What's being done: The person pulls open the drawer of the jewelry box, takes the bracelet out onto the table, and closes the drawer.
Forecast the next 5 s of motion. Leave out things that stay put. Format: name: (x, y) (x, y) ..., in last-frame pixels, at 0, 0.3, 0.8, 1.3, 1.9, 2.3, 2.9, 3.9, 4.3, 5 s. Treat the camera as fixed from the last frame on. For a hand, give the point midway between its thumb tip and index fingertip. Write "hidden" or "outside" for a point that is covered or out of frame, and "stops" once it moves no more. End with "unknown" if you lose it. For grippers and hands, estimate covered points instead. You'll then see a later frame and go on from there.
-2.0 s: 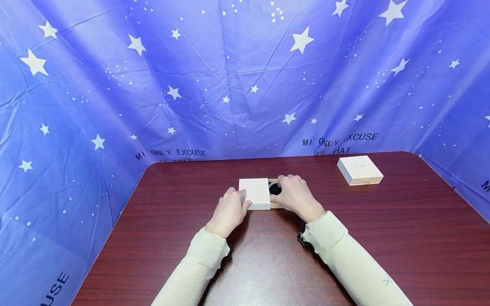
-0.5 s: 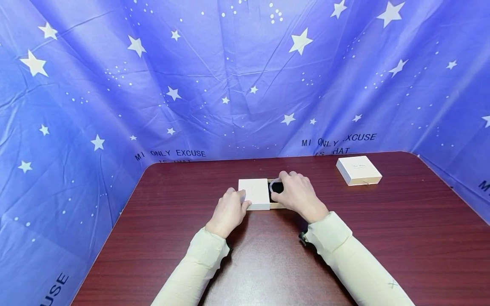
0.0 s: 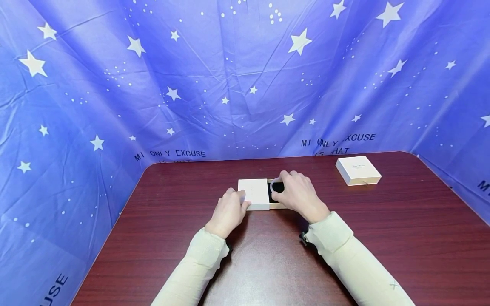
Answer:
pale translucent bangle bracelet: (279, 186) (279, 185) (280, 185) (281, 186) (283, 186) (287, 187) (292, 187) (301, 186) (302, 186) (305, 187)
right hand: (286, 188) (286, 187) (286, 187) (287, 187) (289, 188) (293, 188) (299, 191) (308, 187) (309, 188) (312, 190)

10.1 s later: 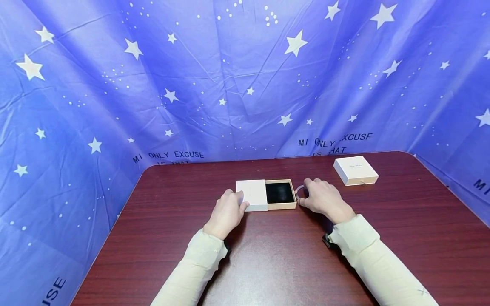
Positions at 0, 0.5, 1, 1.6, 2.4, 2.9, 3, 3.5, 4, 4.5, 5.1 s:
right hand: (310, 196) (311, 191) (309, 187) (303, 187) (299, 191) stops

